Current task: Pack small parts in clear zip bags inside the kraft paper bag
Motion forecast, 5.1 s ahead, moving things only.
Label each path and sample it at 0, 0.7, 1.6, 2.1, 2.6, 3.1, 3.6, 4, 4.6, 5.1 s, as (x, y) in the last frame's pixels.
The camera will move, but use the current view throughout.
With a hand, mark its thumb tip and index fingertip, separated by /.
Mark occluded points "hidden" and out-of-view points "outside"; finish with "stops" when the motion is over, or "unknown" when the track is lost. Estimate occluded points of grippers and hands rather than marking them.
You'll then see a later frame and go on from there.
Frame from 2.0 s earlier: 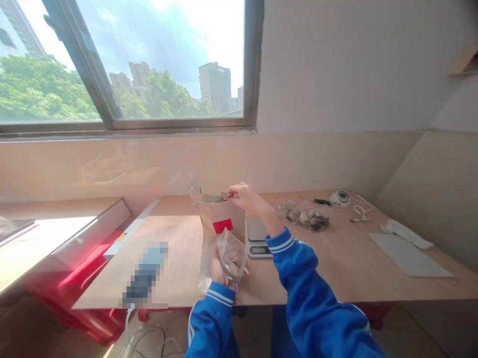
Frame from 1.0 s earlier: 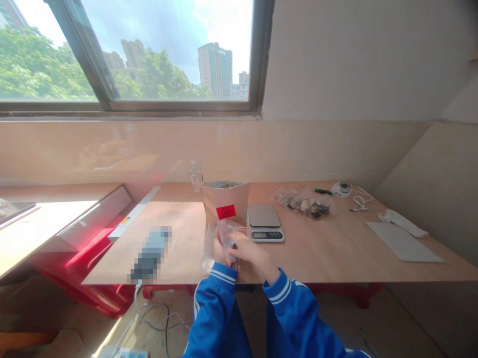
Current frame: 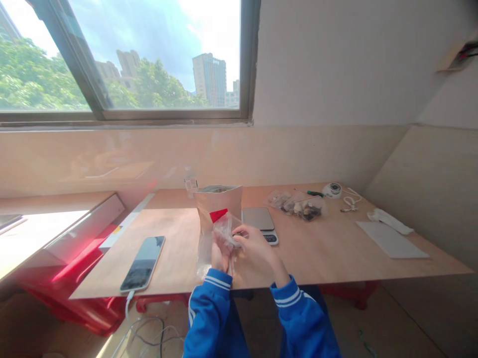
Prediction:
clear zip bag: (226, 235) (231, 231) (227, 230) (227, 230) (258, 230) (238, 252) (220, 251) (217, 251) (216, 257) (216, 257)
clear zip bag: (309, 209) (309, 209) (309, 209) (309, 209) (309, 209) (309, 209) (309, 209) (311, 208) (312, 223) (268, 248)
pinch of dried brown pieces: (232, 242) (247, 222) (213, 190) hidden hidden hidden hidden hidden hidden hidden
left hand: (217, 231)/(226, 225) (230, 235)/(230, 232) (232, 242)/(230, 234) (229, 236)/(229, 231) (238, 230)/(242, 228) (232, 233)/(227, 231) (219, 246)/(205, 230) (228, 254)/(225, 238) (245, 245)/(239, 232) (256, 248)/(253, 254)
right hand: (236, 238)/(232, 236) (248, 217)/(247, 211) (212, 189)/(210, 195) (233, 226)/(233, 222) (270, 220)/(264, 222) (250, 234)/(245, 239) (302, 223)/(309, 214) (307, 219)/(306, 217) (324, 233)/(326, 233) (290, 241)/(295, 236)

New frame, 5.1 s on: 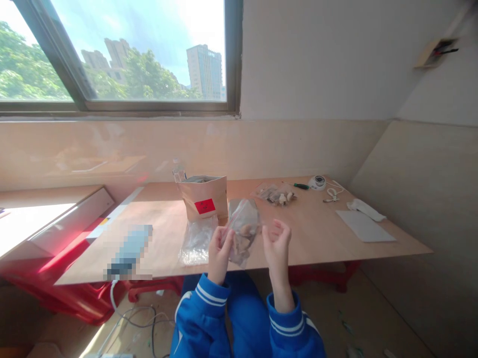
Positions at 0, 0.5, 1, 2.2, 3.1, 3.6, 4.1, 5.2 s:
clear zip bag: (243, 231) (228, 232) (221, 233) (232, 235) (247, 231) (220, 222) (209, 219) (205, 226)
left hand: (234, 232)/(232, 238) (234, 243)/(234, 236) (223, 234)/(228, 240) (237, 236)/(237, 245) (232, 237)/(229, 251) (213, 221)/(226, 219) unknown
right hand: (266, 225)/(272, 222) (232, 235)/(231, 233) (229, 236)/(226, 237) (238, 237)/(234, 236) (267, 223)/(269, 230) (234, 212)/(238, 214) (210, 221)/(207, 217) (208, 215)/(206, 217)

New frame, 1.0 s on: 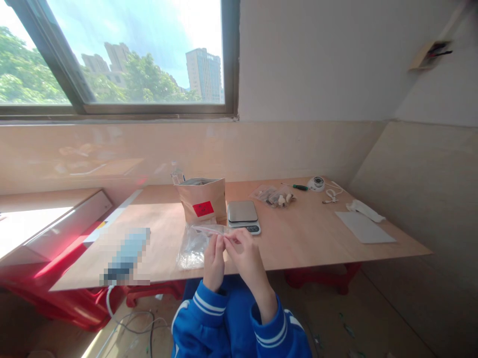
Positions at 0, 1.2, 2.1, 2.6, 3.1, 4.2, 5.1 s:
clear zip bag: (218, 237) (229, 239) (245, 234) (217, 225) (206, 222) (203, 228) (202, 232)
pinch of dark dried slices: hidden hidden hidden hidden hidden (206, 226) (205, 205)
left hand: (221, 237)/(226, 242) (235, 239)/(235, 248) (230, 240)/(227, 255) (211, 224)/(225, 221) unknown
right hand: (227, 239)/(224, 240) (236, 240)/(232, 239) (265, 225)/(268, 232) (232, 215)/(236, 216) (208, 224)/(205, 220) (206, 218)/(204, 219) (203, 199)/(200, 197)

